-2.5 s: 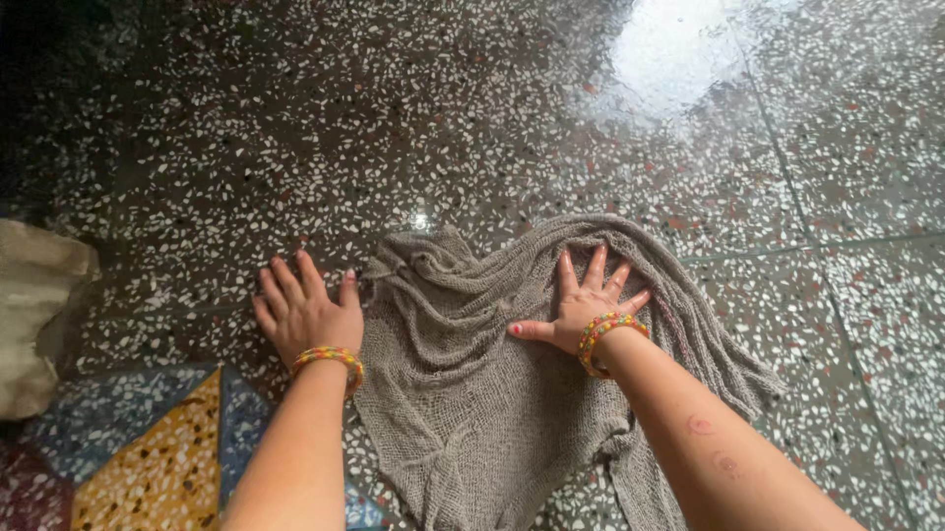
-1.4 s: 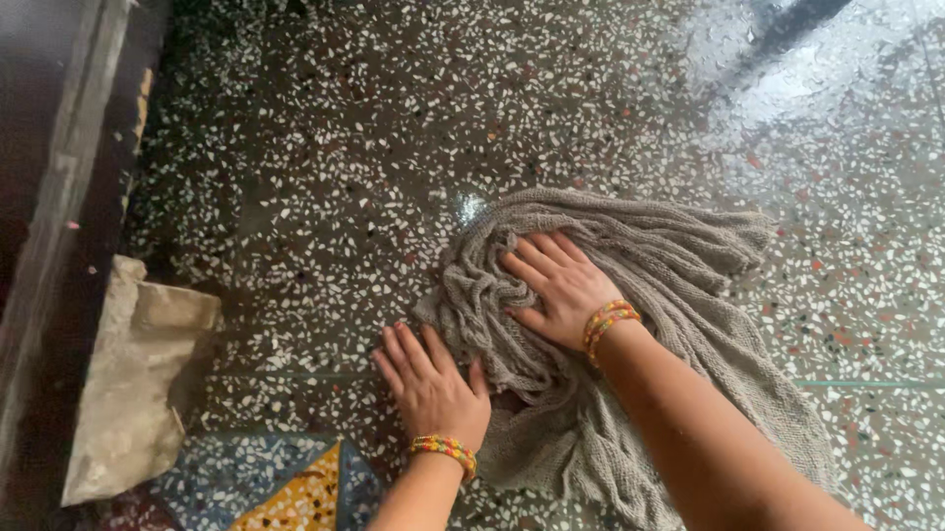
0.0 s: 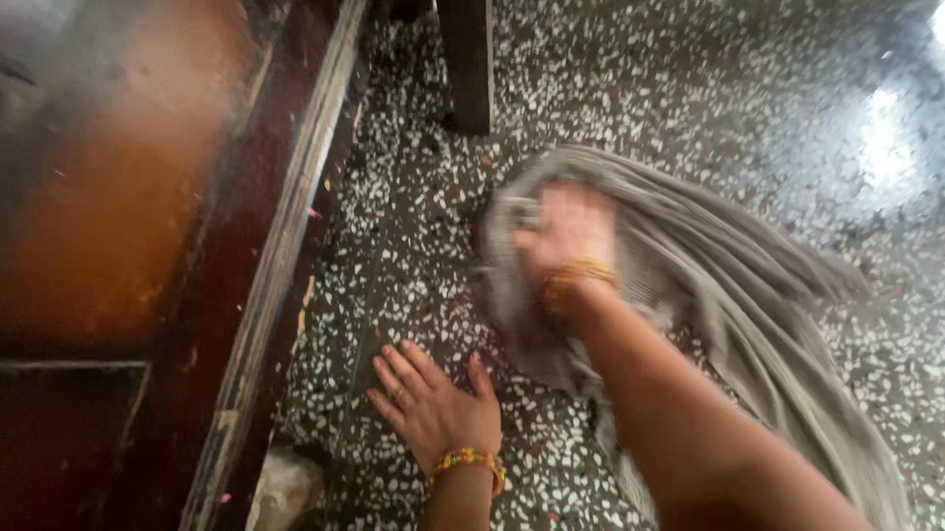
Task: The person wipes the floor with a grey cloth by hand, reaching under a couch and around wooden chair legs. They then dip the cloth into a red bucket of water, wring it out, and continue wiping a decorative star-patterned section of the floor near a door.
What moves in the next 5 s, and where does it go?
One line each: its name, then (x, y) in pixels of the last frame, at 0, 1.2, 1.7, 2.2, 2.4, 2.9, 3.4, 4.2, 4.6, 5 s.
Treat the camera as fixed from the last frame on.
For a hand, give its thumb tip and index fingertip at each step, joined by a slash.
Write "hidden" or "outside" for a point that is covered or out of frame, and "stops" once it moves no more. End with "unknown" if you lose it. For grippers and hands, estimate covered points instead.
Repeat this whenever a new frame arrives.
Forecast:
grey knitted cloth: (650, 295) (565, 247) (434, 292) (434, 292) (427, 269) (359, 257) (463, 180) (398, 218) (439, 267) (421, 284)
left hand: (473, 362)/(398, 345) (472, 378)/(392, 348) (471, 374)/(403, 368) (452, 338)/(390, 314) (500, 283)/(458, 241) (303, 298)/(272, 315) (438, 105)/(420, 90) (438, 278)/(400, 250) (512, 339)/(468, 296) (389, 314)/(319, 303)
right hand: (519, 233)/(550, 192) (473, 267)/(500, 213) (560, 246)/(569, 211) (540, 238)/(584, 206) (534, 239)/(585, 204) (530, 240)/(583, 202) (525, 243)/(585, 203) stops

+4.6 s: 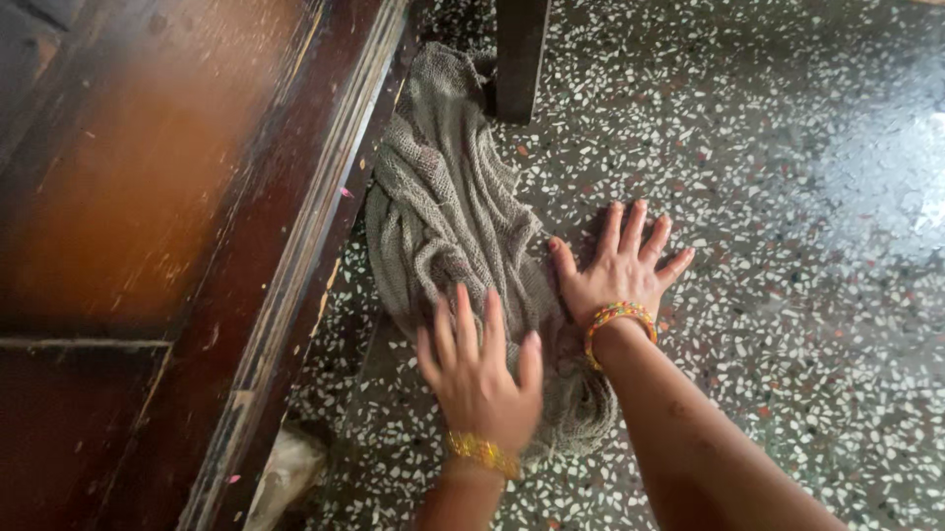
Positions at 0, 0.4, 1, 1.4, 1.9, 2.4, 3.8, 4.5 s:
grey knitted cloth: (465, 258) (443, 272) (459, 273) (465, 269) (466, 302) (419, 306) (727, 340) (732, 279)
left hand: (533, 340)/(492, 291) (408, 299)/(338, 282) (525, 335)/(477, 276) (509, 328)/(465, 276) (435, 383)/(369, 364) (408, 401)/(330, 387) (454, 367)/(389, 359) (656, 186)/(597, 145)
right hand: (553, 244)/(625, 201) (550, 242)/(621, 200) (552, 244)/(620, 202) (551, 242)/(620, 201) (550, 241)/(617, 197) (352, 407)/(316, 370) (818, 400)/(888, 370) (820, 243)/(880, 209)

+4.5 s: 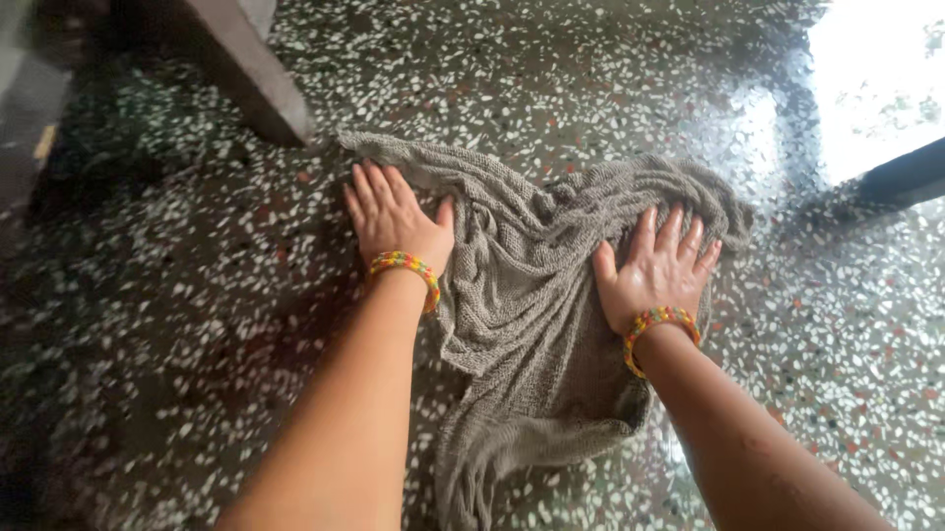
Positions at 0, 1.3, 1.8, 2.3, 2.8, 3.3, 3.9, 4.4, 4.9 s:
grey knitted cloth: (546, 288) (381, 69) (632, 101) (743, 130) (552, 159) (814, 330) (907, 429) (914, 395) (918, 290)
left hand: (448, 203)/(381, 165) (451, 202)/(408, 166) (457, 186)/(411, 138) (457, 186)/(409, 142) (450, 198)/(411, 152) (455, 189)/(408, 144) (462, 188)/(413, 148) (852, 322)/(813, 254) (850, 318)/(817, 253)
right hand: (605, 247)/(660, 207) (365, 129)/(346, 82) outside (786, 97)/(851, 78) (518, 206)/(545, 150) (841, 338)/(908, 323) (912, 440)/outside (914, 383)/outside (891, 280)/(905, 228)

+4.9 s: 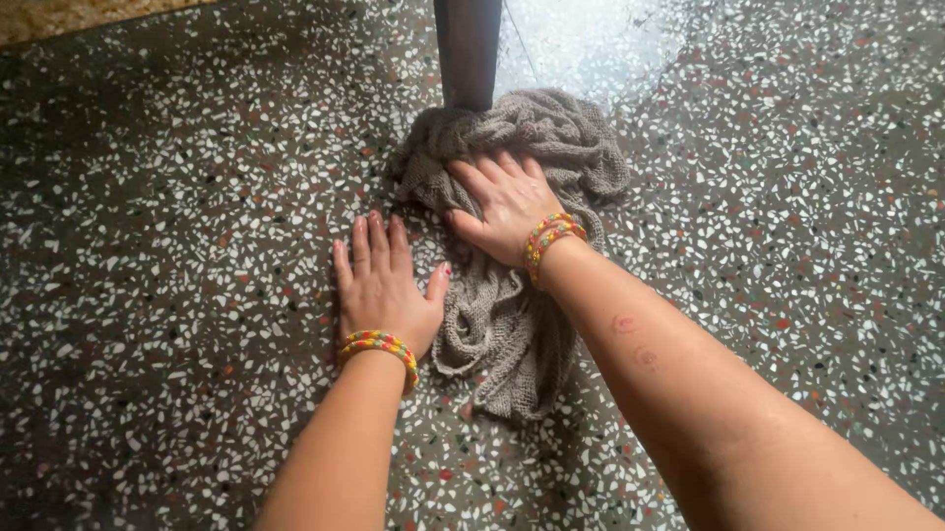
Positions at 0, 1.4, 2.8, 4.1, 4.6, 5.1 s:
grey knitted cloth: (509, 214) (530, 322) (766, 247) (558, 6) (846, 58) (770, 235)
left hand: (440, 269)/(387, 219) (435, 265)/(388, 219) (582, 144)/(547, 95) stops
right hand: (457, 219)/(461, 165) (453, 376)/(481, 303) (764, 202)/(809, 168) outside (868, 72)/(891, 70) (743, 335)/(786, 298)

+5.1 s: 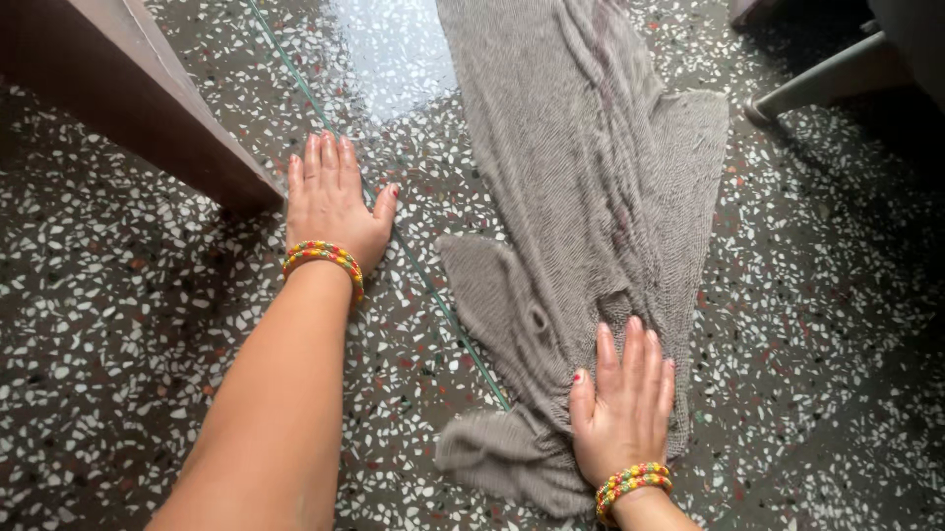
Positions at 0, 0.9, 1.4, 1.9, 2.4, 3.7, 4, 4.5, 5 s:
grey knitted cloth: (591, 251) (590, 291) (506, 222) (281, 352) (590, 318) (661, 440) (671, 449) (669, 415) (555, 351)
left hand: (392, 186)/(340, 136) (431, 502)/(360, 467) (427, 503)/(351, 470) (436, 495)/(364, 458) (436, 498)/(365, 463) (428, 490)/(368, 456) (449, 482)/(388, 455) (606, 475)/(545, 436) (592, 487)/(529, 446)
right hand: (584, 359)/(616, 312) (570, 373)/(611, 326) (398, 297)/(424, 231) (250, 396)/(236, 334) (661, 381)/(699, 338) (715, 526)/(764, 493) (722, 504)/(776, 469) (708, 412)/(761, 371) (547, 390)/(531, 331)

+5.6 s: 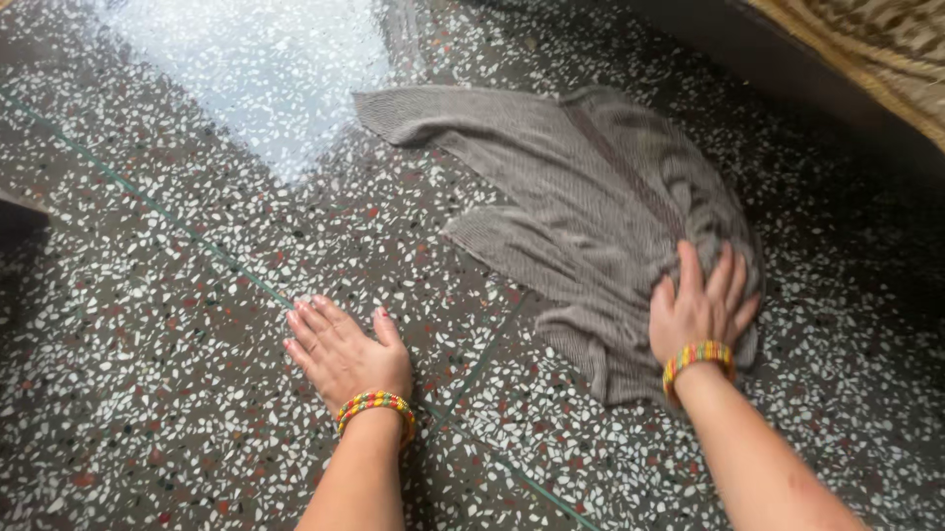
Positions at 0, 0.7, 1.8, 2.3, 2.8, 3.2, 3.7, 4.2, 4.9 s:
grey knitted cloth: (620, 229) (633, 272) (423, 161) (629, 114) (867, 301) (822, 359) (824, 372) (723, 334) (871, 285)
left hand: (380, 316)/(314, 301) (494, 248)/(446, 215) (515, 231)/(466, 204) (505, 229)/(443, 204) (509, 230)/(446, 204) (509, 233)/(447, 207) (555, 308)/(508, 266) (606, 385)/(555, 340) (592, 380)/(550, 338)
right hand: (667, 284)/(687, 245) (667, 299)/(709, 261) (404, 239)/(380, 204) (635, 48)/(652, 26) (944, 225)/outside (741, 351)/(798, 336) (741, 344)/(799, 325) (614, 398)/(622, 343) (922, 215)/outside

